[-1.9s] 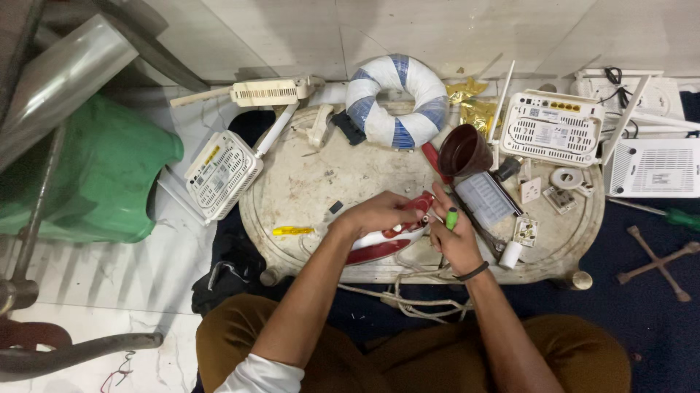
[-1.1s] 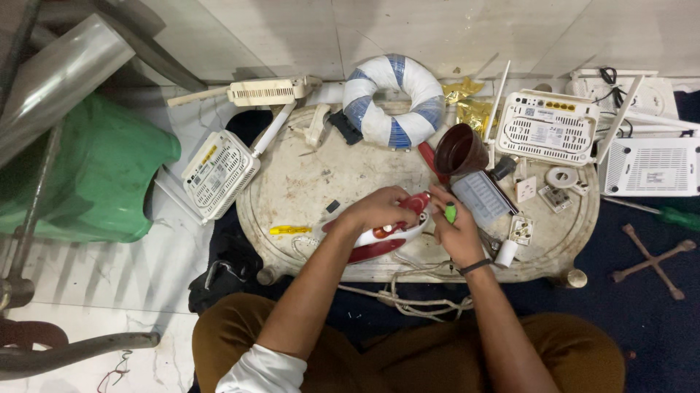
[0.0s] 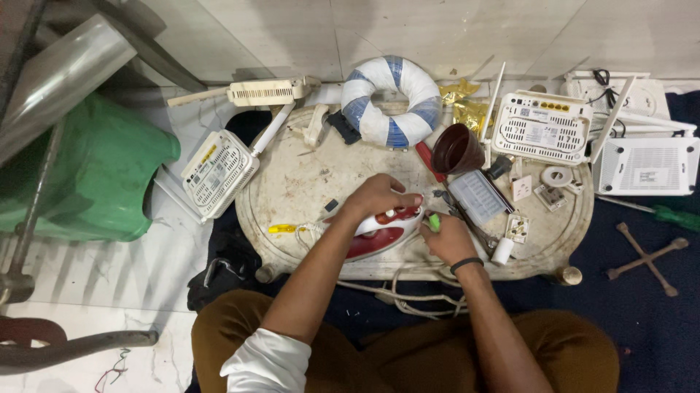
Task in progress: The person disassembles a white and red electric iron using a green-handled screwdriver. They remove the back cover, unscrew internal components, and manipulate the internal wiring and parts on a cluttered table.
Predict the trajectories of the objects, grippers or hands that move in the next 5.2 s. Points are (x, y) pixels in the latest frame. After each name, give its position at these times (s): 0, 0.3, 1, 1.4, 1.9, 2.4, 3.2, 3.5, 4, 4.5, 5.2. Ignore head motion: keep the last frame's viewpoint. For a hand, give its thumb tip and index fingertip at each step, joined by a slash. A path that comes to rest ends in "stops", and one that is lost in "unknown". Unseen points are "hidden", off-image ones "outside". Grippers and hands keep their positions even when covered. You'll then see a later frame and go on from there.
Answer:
white and red electric iron: (377, 229) (377, 229) (371, 226) (373, 217) (378, 219) (384, 216) (385, 225) (387, 224) (386, 216) (394, 220) (392, 216)
light green-handled screwdriver: (433, 222) (435, 226) (422, 230) (414, 228) (409, 228) (415, 231) (427, 237) (430, 235) (456, 219) (503, 233) (466, 291)
small yellow screwdriver: (285, 228) (285, 228) (280, 214) (287, 218) stops
left hand: (414, 202)/(400, 196) (398, 190)/(389, 186) (332, 199)/(335, 214) (337, 200)/(345, 212) (347, 200)/(358, 216) (359, 206)/(376, 211) (372, 266)/(375, 191) (378, 254)/(383, 201) (377, 235)/(368, 181) (386, 247)/(386, 207) (389, 248)/(386, 199)
right hand: (420, 224)/(425, 222) (420, 234)/(430, 229) (401, 239)/(416, 227) (394, 247)/(407, 210) (397, 251)/(403, 201) (396, 246)/(409, 200) (400, 248)/(405, 201) (400, 248)/(405, 200) (435, 221)/(420, 203) (497, 207)/(485, 184) (444, 305)/(450, 271)

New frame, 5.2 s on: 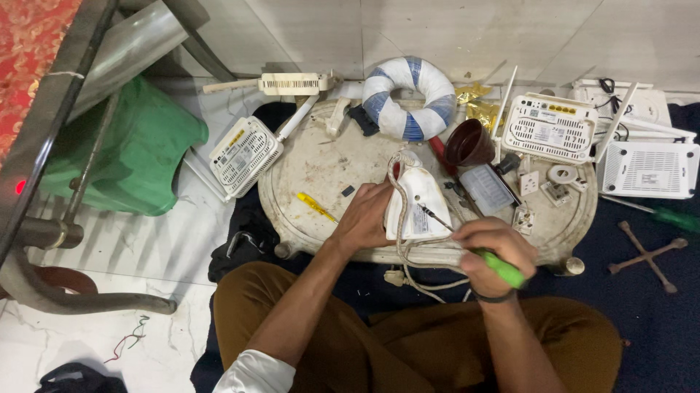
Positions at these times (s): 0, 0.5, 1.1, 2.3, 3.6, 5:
white and red electric iron: (413, 200) (412, 197) (406, 197) (414, 191) (406, 188) (408, 185)
light green-handled screwdriver: (481, 253) (453, 233) (415, 251) (410, 252) (413, 246) (425, 234)
left hand: (408, 234)/(406, 189) (405, 233)/(404, 191) (406, 244)/(396, 191) (404, 224)/(404, 192) (397, 210)/(394, 181) (395, 205)/(397, 183)
right hand: (463, 262)/(466, 240) (415, 230)/(443, 219) (401, 248)/(413, 238) (400, 246)/(413, 239) (403, 241)/(410, 231) (410, 229)/(414, 214)

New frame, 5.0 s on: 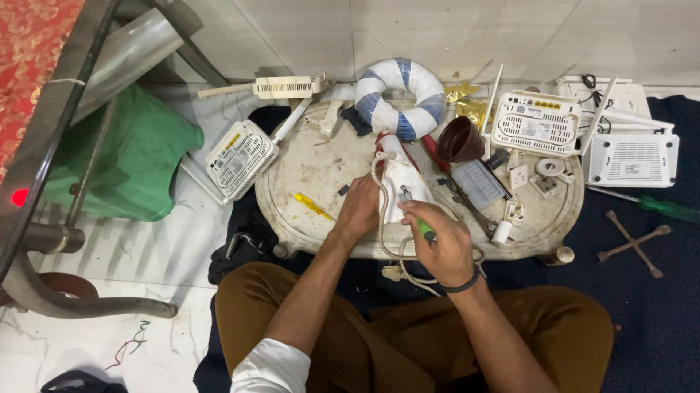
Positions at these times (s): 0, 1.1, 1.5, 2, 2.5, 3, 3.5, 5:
light green-handled screwdriver: (420, 222) (408, 207) stops
left hand: (388, 200)/(390, 178) (383, 195)/(383, 164) stops
right hand: (406, 218)/(409, 202) (419, 248)/(411, 247) (419, 242)/(411, 249) (419, 235)/(412, 247) (420, 236)/(411, 245) (415, 239)/(408, 246) (420, 241)/(413, 249) (419, 230)/(414, 244)

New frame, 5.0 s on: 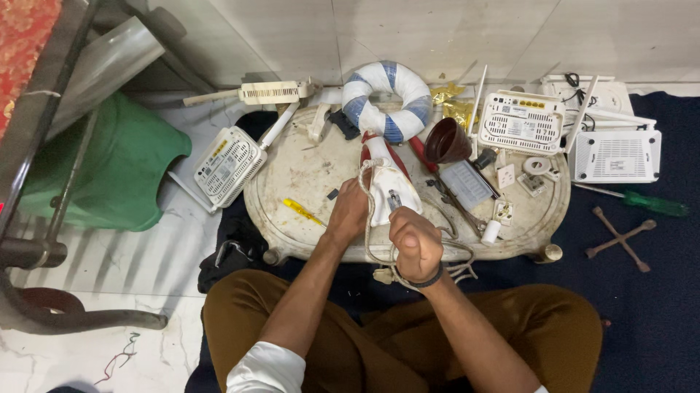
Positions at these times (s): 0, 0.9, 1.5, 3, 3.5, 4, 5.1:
light green-handled screwdriver: (396, 206) (397, 212) (392, 220) (389, 216) (389, 222) (391, 215) (394, 213)
right hand: (406, 233)/(403, 247) (390, 250)/(402, 241) (374, 252)/(392, 238) (388, 242)/(388, 239) (376, 261)/(388, 244) (391, 240)/(387, 235) (399, 237)/(386, 237)

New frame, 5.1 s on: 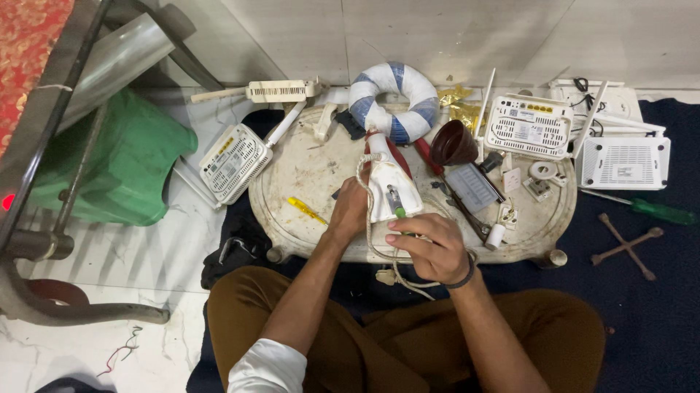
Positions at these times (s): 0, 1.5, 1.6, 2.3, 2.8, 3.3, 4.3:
right hand: (405, 237)/(392, 237) (407, 234)/(397, 231) (410, 233)/(399, 233) (403, 241)/(394, 242) (388, 255)/(395, 243) (406, 239)/(399, 234) (392, 249)/(411, 244)

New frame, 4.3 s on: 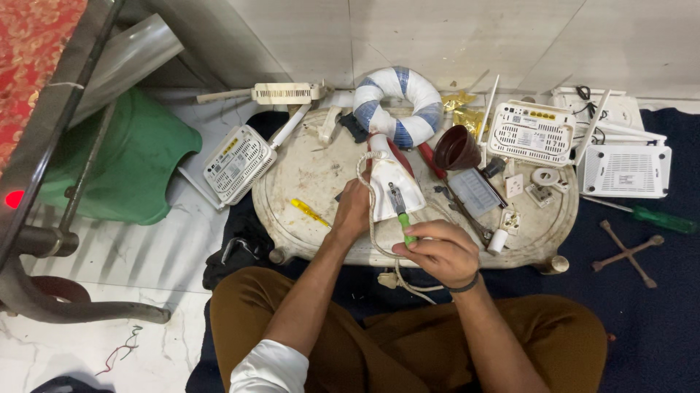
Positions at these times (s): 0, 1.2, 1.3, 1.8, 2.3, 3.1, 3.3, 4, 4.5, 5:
light green-handled screwdriver: (405, 222) (407, 212) (409, 217) (406, 211) (406, 212) (410, 213) (413, 217) (395, 263) (395, 263) hidden
right hand: (394, 249)/(414, 245) (415, 234)/(407, 235) (402, 249)/(403, 241) (416, 231)/(413, 235) (416, 235)/(415, 236) (413, 232)/(422, 235) (420, 236)/(415, 237) (411, 212)/(406, 205) (401, 216)/(397, 208) (377, 258)/(378, 251)

